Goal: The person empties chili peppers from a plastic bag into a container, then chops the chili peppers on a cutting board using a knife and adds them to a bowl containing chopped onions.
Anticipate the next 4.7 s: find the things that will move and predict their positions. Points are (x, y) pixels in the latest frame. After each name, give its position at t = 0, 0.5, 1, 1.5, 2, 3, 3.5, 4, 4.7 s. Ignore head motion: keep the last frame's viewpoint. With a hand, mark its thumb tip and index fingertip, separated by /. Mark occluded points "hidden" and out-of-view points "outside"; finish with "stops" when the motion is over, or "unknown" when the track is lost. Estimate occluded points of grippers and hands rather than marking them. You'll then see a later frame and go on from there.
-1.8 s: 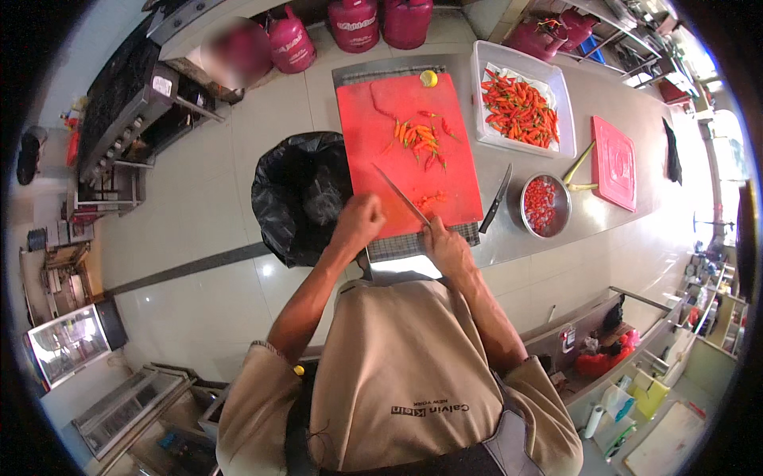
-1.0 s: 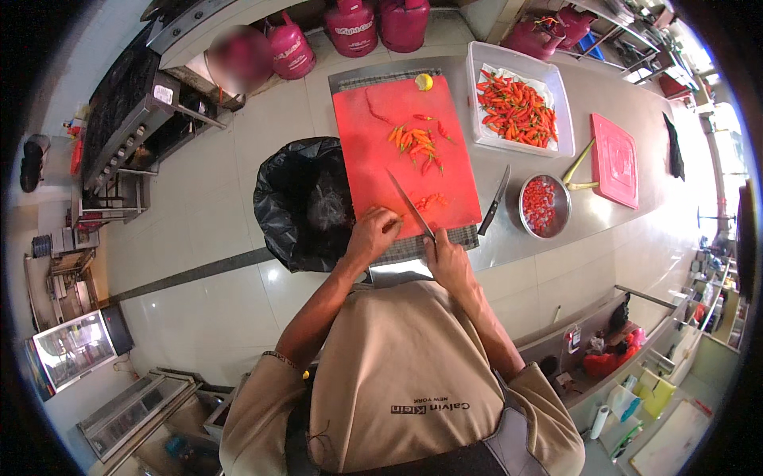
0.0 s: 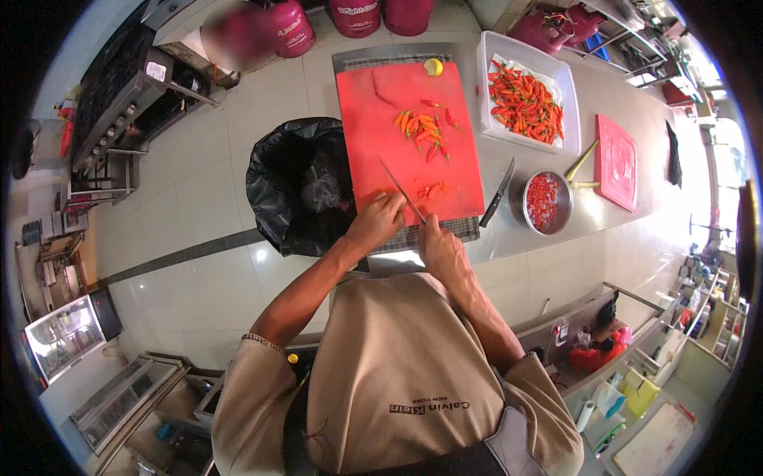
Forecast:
kitchen knife with a long thin blade: (408, 199) (404, 198) (413, 199) (412, 207) (420, 195) (414, 195) (410, 196) (408, 191) (417, 186)
small orange chili pepper: hidden hidden hidden (392, 143) (388, 198) (417, 207) (413, 208) hidden hidden
orange chili pepper with a green stem: hidden hidden hidden (389, 149) (380, 172) (380, 172) (380, 172) (380, 172) (398, 190)
left hand: (398, 215)/(397, 207) (400, 209)/(397, 204) (386, 144)/(384, 135) (387, 153)/(384, 142) (382, 211)/(386, 202) (412, 220)/(413, 214) (409, 219)/(408, 210) (410, 215)/(405, 209) (395, 201)/(399, 193)

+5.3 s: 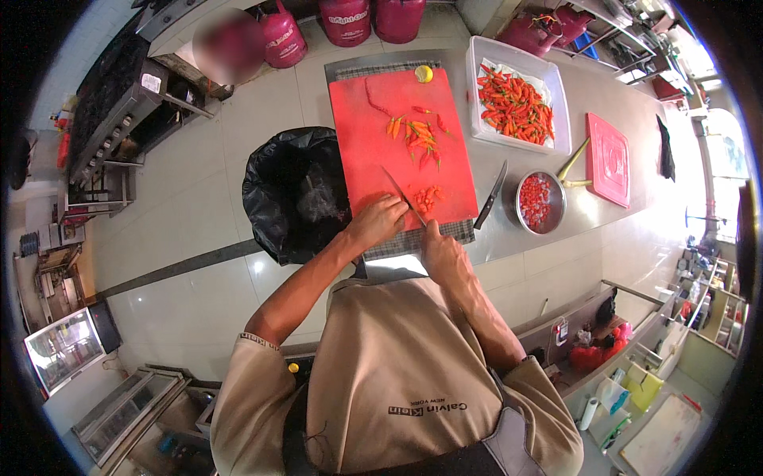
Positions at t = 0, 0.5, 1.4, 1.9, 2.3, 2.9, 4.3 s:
left hand: (402, 219)/(404, 213) (397, 221)/(399, 214) (395, 218)/(394, 213) (380, 217)/(379, 210) (390, 158)/(386, 150) (366, 167)/(363, 161) (401, 224)/(402, 217)
right hand: (427, 238)/(432, 231) (418, 240)/(424, 234) (412, 234)/(420, 231) (411, 230)/(421, 229) (417, 232)/(424, 223) (412, 231)/(414, 225) (420, 236)/(426, 229)

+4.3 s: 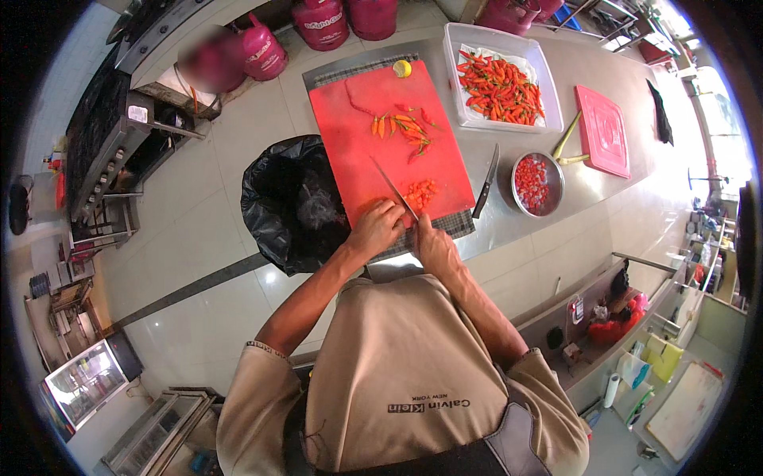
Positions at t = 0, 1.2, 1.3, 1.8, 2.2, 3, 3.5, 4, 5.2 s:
slim orange chili pepper: (374, 125) (374, 125) (374, 125) (374, 125) (374, 134) (400, 213) (402, 215) (398, 218) hidden
left hand: (399, 221)/(398, 214) (397, 218)/(386, 210) (396, 218)/(387, 210) (353, 155)/(347, 145) (369, 137)/(367, 128) (397, 220)/(393, 217) (397, 220)/(394, 214) (395, 223)/(393, 216) (384, 131)/(374, 123)

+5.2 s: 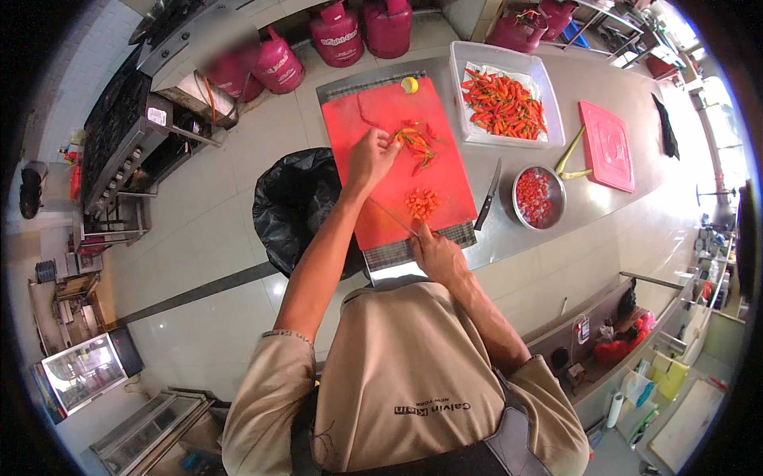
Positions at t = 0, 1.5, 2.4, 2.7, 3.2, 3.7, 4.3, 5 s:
plump orange chili pepper: (397, 140) (401, 225) (399, 225) (396, 228) hidden hidden hidden hidden
small orange chili pepper: hidden (404, 140) (404, 140) (404, 140) (404, 140) (404, 140) (375, 185) (399, 226)
left hand: (393, 147)/(384, 139) (397, 235)/(395, 230) (395, 238)/(391, 231) (397, 236)/(391, 230) (356, 228)/(352, 223) (407, 148)/(403, 139) (377, 195)/(372, 191) (397, 235)/(395, 226)

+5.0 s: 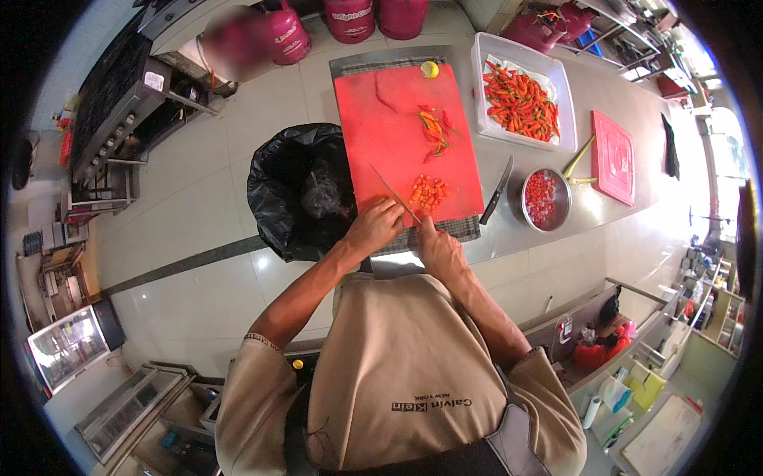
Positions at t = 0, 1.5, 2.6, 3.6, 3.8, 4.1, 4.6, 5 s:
left hand: (401, 221)/(399, 212) (394, 220)/(388, 218) (374, 167)/(371, 156) (390, 223)/(386, 218) (393, 224)/(390, 218) (394, 222)/(393, 213) (391, 223)/(389, 217) (391, 223)/(387, 218)

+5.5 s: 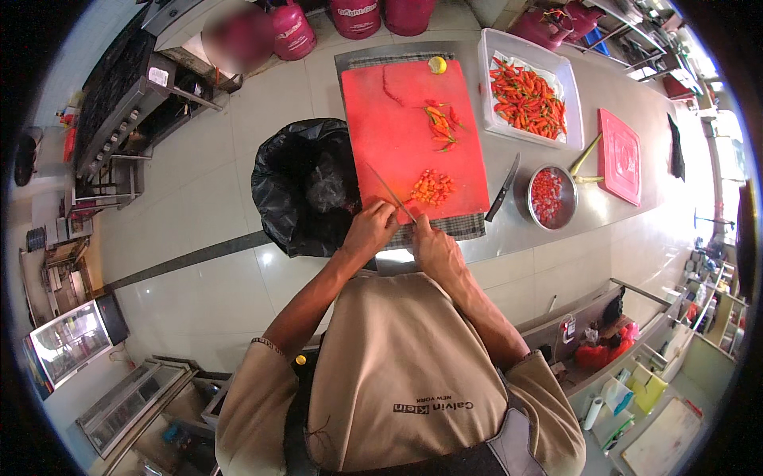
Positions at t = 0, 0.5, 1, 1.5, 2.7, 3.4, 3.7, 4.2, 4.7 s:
red chili pepper with a long green stem: (446, 146) (446, 146) (446, 134) (393, 210) (406, 213) (403, 213) hidden hidden hidden
orange-red chili pepper with a stem: hidden hidden hidden (442, 137) (442, 137) (442, 137) (442, 137) (446, 133) (390, 186)
left hand: (396, 219)/(391, 213) (367, 209)/(362, 199) (447, 148)/(443, 140) (389, 218)/(389, 209) (398, 221)/(397, 214) (396, 218)/(393, 213) (388, 214)/(385, 210) (441, 145)/(445, 137) (392, 191)/(387, 184)

